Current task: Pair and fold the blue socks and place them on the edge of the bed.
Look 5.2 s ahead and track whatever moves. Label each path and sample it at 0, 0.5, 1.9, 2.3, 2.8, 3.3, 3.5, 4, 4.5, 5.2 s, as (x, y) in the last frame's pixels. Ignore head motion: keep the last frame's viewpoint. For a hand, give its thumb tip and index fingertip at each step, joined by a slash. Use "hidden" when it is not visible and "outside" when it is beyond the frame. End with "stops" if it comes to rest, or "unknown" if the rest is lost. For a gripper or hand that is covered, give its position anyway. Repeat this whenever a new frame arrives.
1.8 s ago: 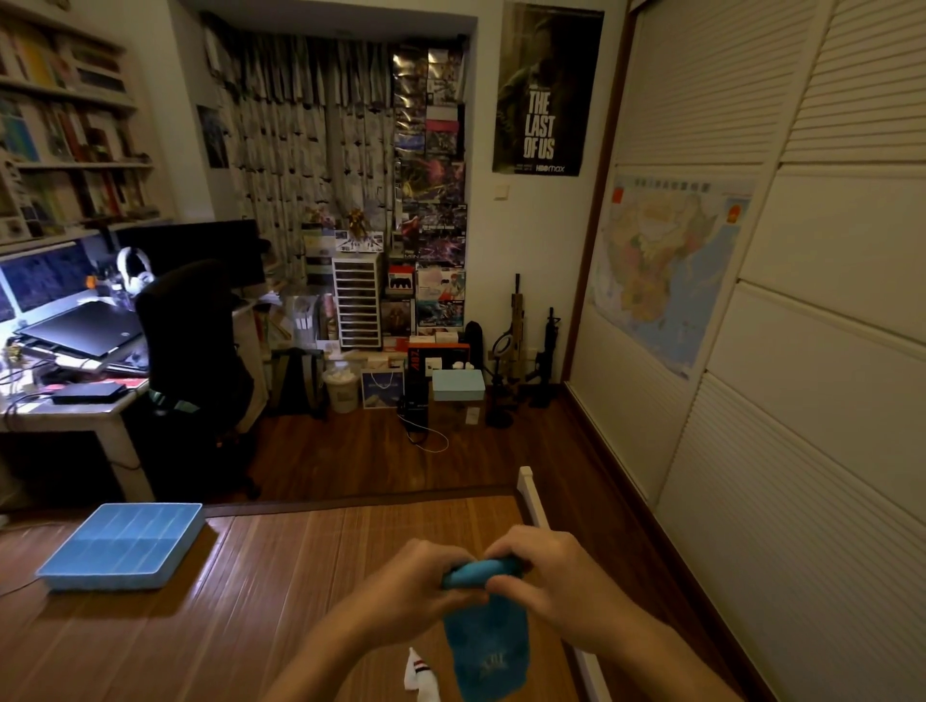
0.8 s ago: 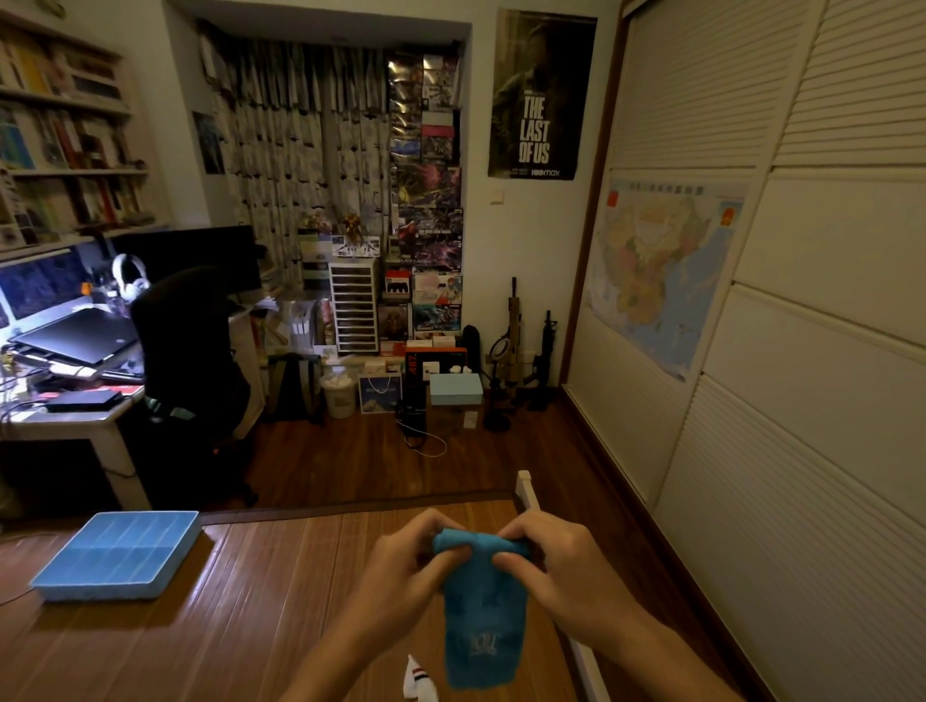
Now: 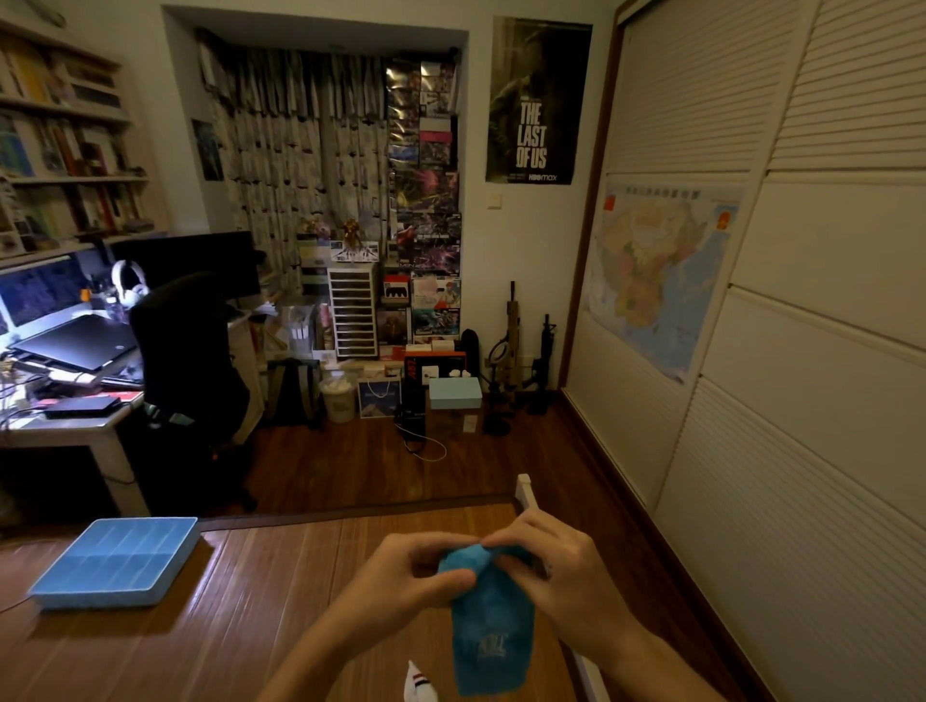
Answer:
pair of blue socks: (489, 618) (484, 587) (483, 618) (487, 607) (489, 598) (486, 589) (488, 590) (482, 595) (484, 605) (496, 612)
left hand: (466, 564)/(478, 532) (477, 598)/(492, 561) (485, 603)/(499, 567) (482, 611)/(491, 568) (492, 611)/(499, 562) (485, 607)/(492, 547) (484, 600)/(493, 556) (484, 609)/(492, 569) (489, 616)/(495, 575) (494, 604)/(496, 572)
right hand: (499, 555)/(485, 540) (502, 575)/(487, 552) (489, 610)/(472, 562) (497, 631)/(488, 593) (489, 608)/(476, 567) (499, 643)/(488, 586) (486, 604)/(473, 541) (482, 630)/(468, 564) (485, 610)/(470, 566) (488, 613)/(478, 569)

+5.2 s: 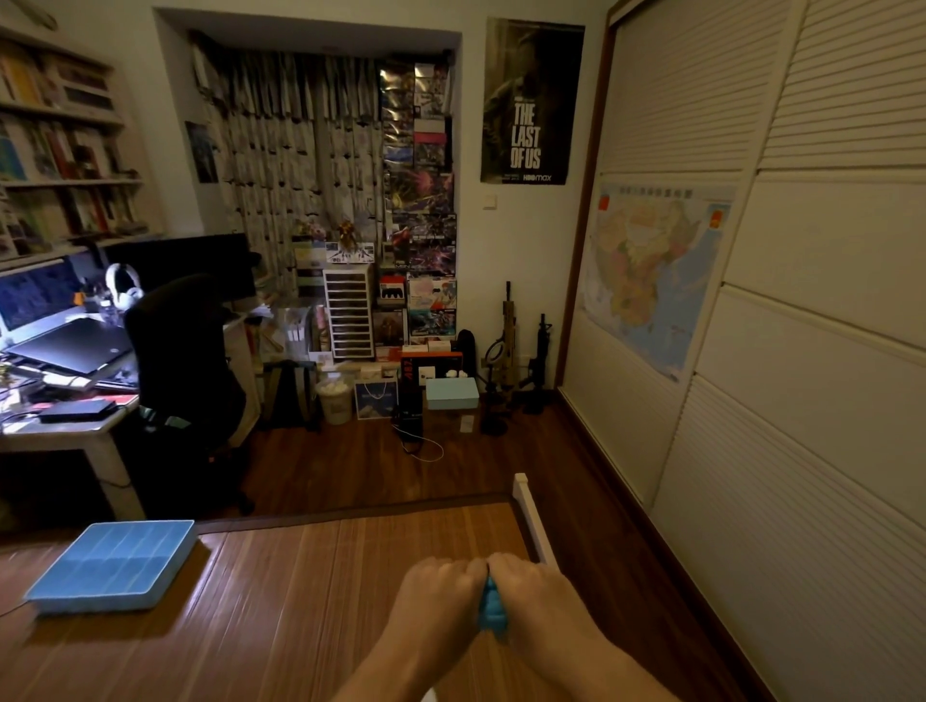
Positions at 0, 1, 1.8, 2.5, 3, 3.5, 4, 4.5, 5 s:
pair of blue socks: (492, 608) (482, 640) (479, 629) (518, 657) (562, 644) outside outside outside outside
left hand: (490, 600)/(492, 568) (481, 652)/(488, 612) (486, 628)/(495, 630) (494, 652)/(510, 655) (571, 654)/(574, 668) outside outside outside outside
right hand: (483, 608)/(474, 566) outside/(477, 651) (453, 672)/(452, 656) (514, 658)/(509, 661) (566, 651)/(565, 636) outside outside outside/(594, 699) outside

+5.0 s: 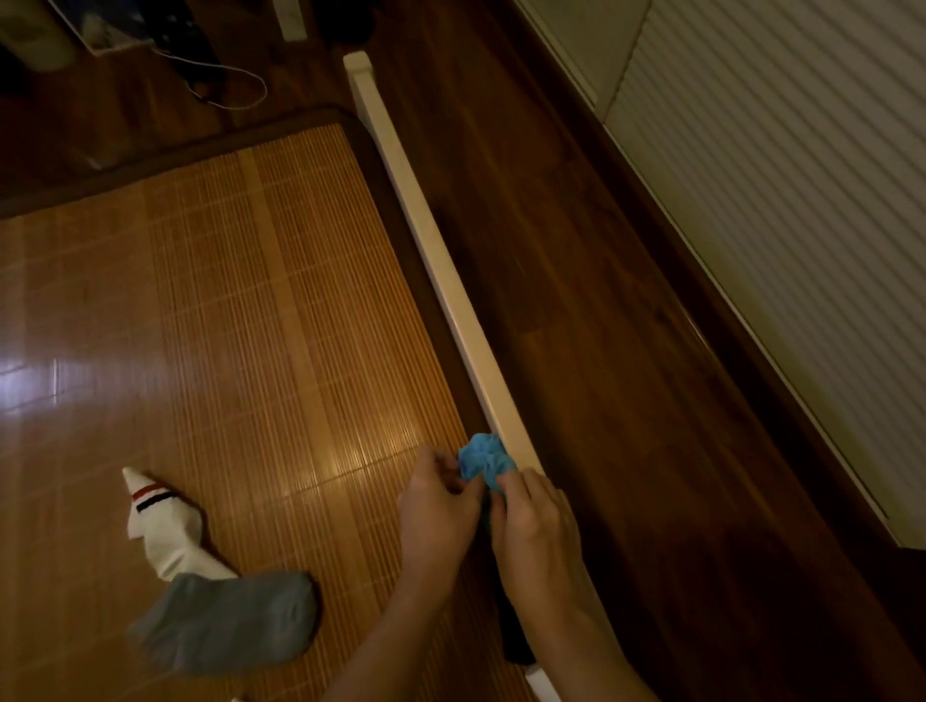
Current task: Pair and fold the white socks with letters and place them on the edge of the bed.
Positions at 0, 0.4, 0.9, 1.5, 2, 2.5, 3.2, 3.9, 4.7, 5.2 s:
pair of blue socks: (485, 460) (486, 471) (490, 487) stops
left hand: (477, 477)/(465, 467) (462, 492)/(477, 485) outside outside outside outside outside outside outside outside
right hand: (488, 514)/(493, 495) (491, 490)/(496, 455) outside/(396, 676) outside outside outside outside outside outside outside

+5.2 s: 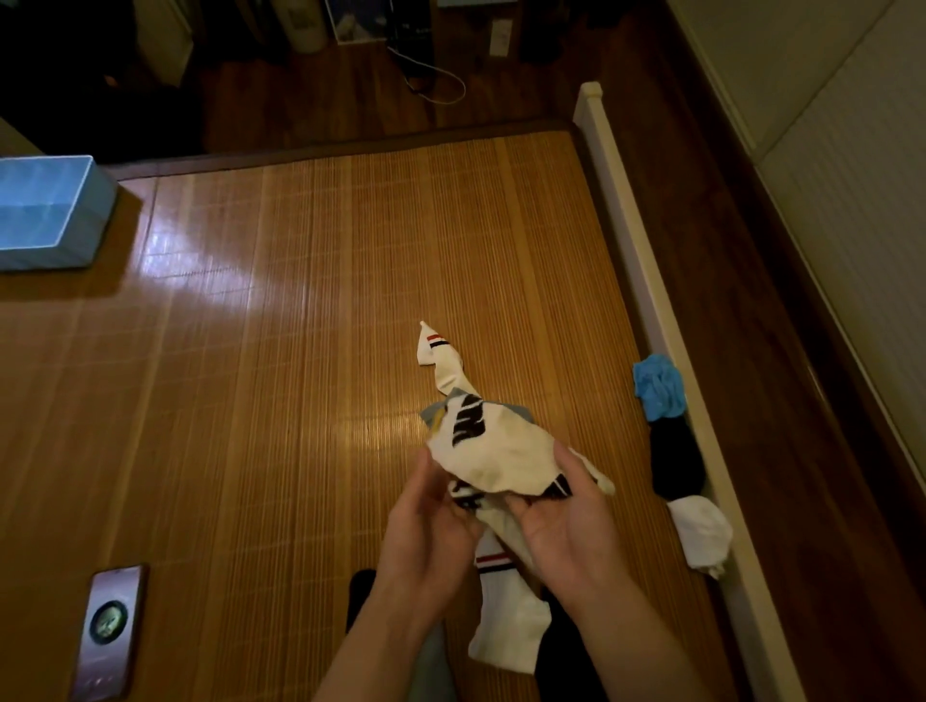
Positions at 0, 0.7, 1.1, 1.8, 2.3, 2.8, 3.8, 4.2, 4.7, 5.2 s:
white lettered sock with yellow toe: (470, 499) (488, 478) (471, 436) (452, 447) (527, 429) hidden hidden outside hidden hidden
white lettered sock with yellow toe: (502, 452) (513, 418) (575, 412) (491, 382) (554, 336) outside outside hidden hidden hidden
left hand: (430, 444)/(478, 443) (497, 424)/(512, 423) (470, 406)/(490, 407) (476, 363)/(486, 360) (496, 239)/(585, 294) unknown
right hand: (545, 442)/(520, 432) (521, 438)/(520, 424) (609, 383)/(598, 364) (614, 389)/(616, 379) (643, 320)/(601, 238) unknown

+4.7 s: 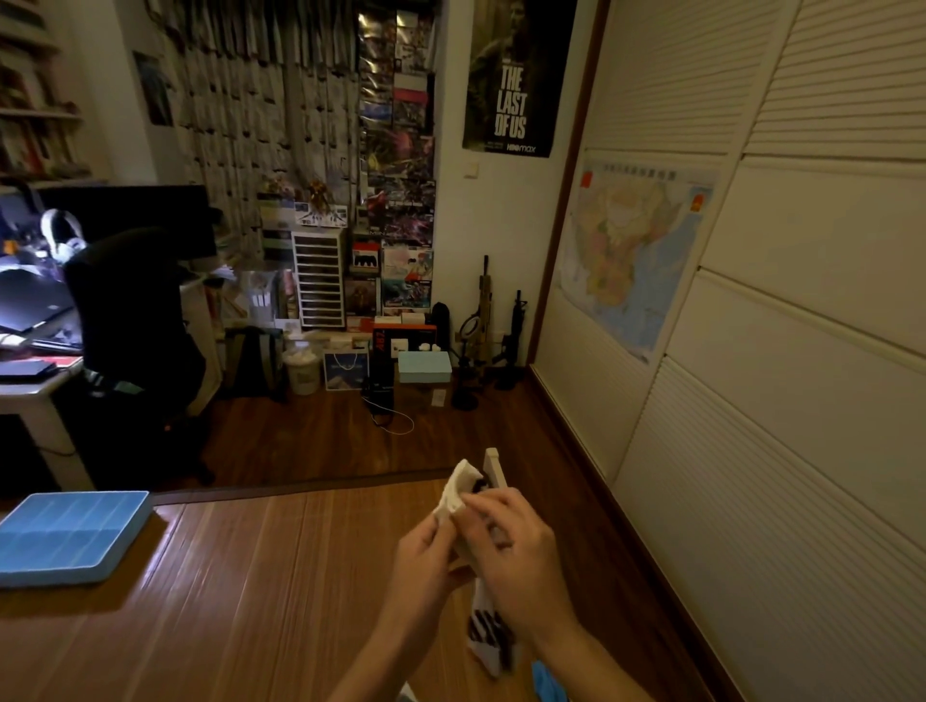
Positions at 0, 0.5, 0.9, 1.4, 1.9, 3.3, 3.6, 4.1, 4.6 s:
white lettered sock with yellow toe: (454, 514) (465, 539) (463, 562) (459, 580) (462, 584) (479, 620) (494, 609) (511, 581) (514, 586)
white lettered sock with yellow toe: (489, 593) (492, 560) (494, 557) (500, 579) (499, 583) (493, 617) (506, 601) (521, 571) (524, 577)
left hand: (460, 513)/(484, 508) (466, 517)/(492, 506) (463, 518)/(492, 506) (456, 513)/(491, 501) (477, 513)/(498, 499) (493, 566)/(503, 542) (514, 611)/(510, 630) (497, 635)/(492, 618) (465, 603)/(473, 604)
right hand: (464, 507)/(457, 497) (474, 512)/(494, 470) (482, 510)/(492, 493) (487, 505)/(487, 493) (495, 503)/(492, 496) (504, 534)/(498, 522) (535, 495)/(513, 493) (550, 496)/(535, 489) (563, 532)/(561, 522)

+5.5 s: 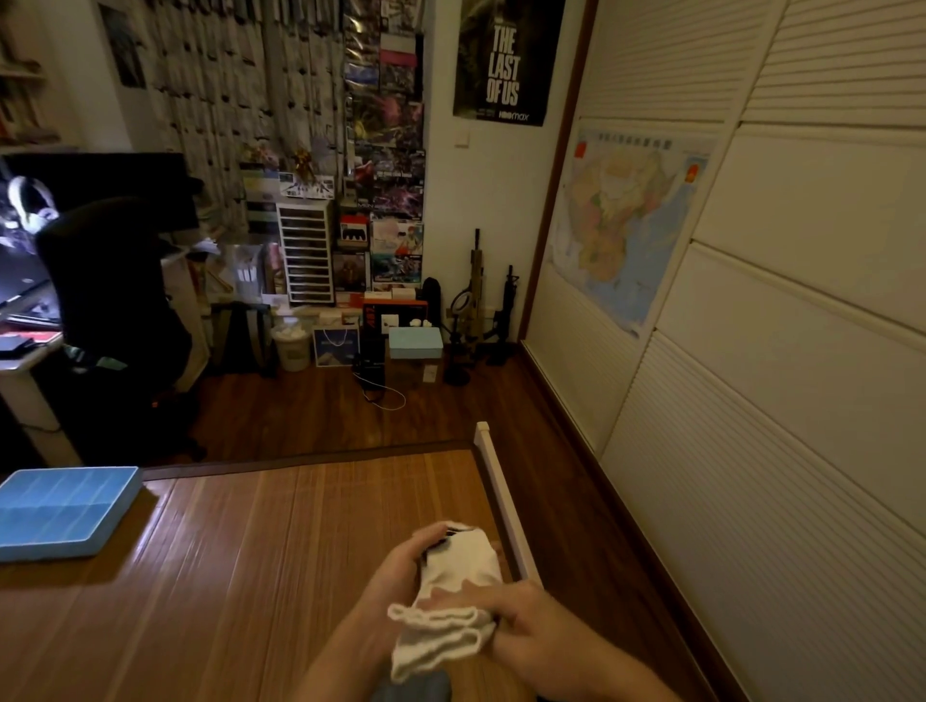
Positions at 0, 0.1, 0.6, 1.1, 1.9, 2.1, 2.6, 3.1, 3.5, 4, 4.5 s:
white lettered sock with yellow toe: (450, 593) (445, 587) (470, 562) (479, 567) (490, 550) (481, 563) (480, 558) (468, 547) (464, 552) (462, 556) (475, 568)
white lettered sock with yellow toe: (457, 583) (454, 580) (477, 567) (486, 571) (499, 550) (488, 564) (488, 559) (475, 547) (472, 550) (465, 568) (482, 578)
left hand: (456, 528)/(487, 548) (460, 548)/(480, 548) (455, 525)/(482, 519) (457, 518)/(489, 529) (480, 563)/(487, 551) (463, 561)/(471, 549) (448, 537)/(455, 534) (440, 534)/(447, 527) (444, 544)/(448, 527) (467, 541)/(468, 507) (466, 536)/(474, 518)
right hand: (457, 609)/(423, 581) (449, 618)/(417, 592) (479, 531)/(479, 510) (487, 523)/(493, 516) (518, 498)/(506, 495) (508, 518)/(495, 522) (518, 515)/(500, 517) (509, 540)/(504, 519) (510, 536)/(505, 501) (468, 544)/(462, 486) (477, 522)/(471, 505)

